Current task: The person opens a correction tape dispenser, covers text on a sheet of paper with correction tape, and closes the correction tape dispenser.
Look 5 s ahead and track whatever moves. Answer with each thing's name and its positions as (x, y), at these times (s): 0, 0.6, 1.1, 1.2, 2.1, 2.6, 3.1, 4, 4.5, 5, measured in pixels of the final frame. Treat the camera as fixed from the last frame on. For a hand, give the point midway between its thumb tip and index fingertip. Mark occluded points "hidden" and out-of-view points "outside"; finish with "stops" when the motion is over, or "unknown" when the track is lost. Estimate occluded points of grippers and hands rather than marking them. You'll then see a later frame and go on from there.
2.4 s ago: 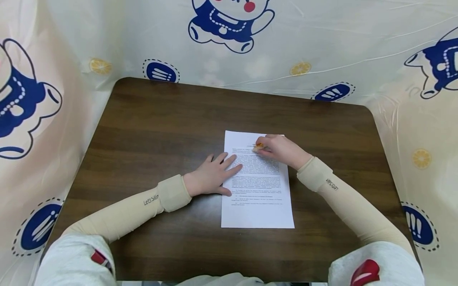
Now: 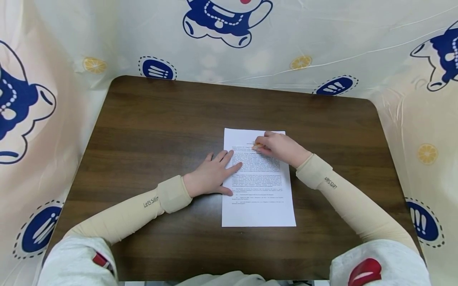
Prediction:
orange correction tape dispenser: (258, 147) (263, 147) (266, 147) (266, 147) (269, 144) (269, 145) (264, 148) stops
right hand: (250, 149) (255, 150) (259, 150) (259, 150) (261, 148) (260, 149) (256, 151) stops

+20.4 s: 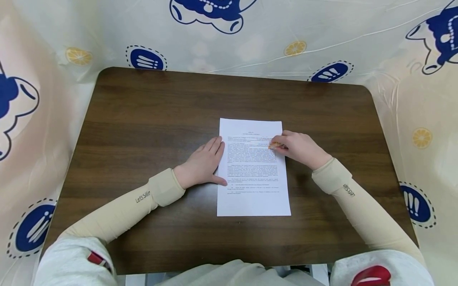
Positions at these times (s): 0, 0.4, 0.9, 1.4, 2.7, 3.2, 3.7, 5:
orange correction tape dispenser: (275, 145) (275, 145) (277, 142) (278, 141) (247, 145) (240, 149) (240, 149) (252, 149)
right hand: (267, 149) (267, 149) (270, 146) (271, 144) (239, 149) (233, 151) (233, 151) (244, 152)

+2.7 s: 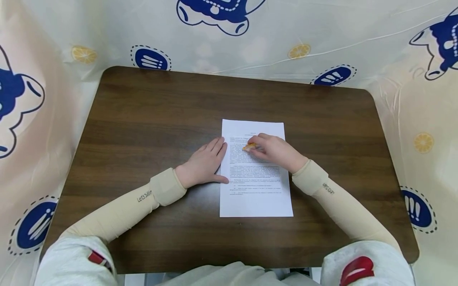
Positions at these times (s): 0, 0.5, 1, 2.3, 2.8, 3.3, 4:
orange correction tape dispenser: (250, 146) (243, 150) (243, 150) (255, 150) (260, 150) (266, 150) (271, 150)
right hand: (242, 150) (236, 152) (236, 152) (247, 153) (253, 153) (259, 153) (263, 153)

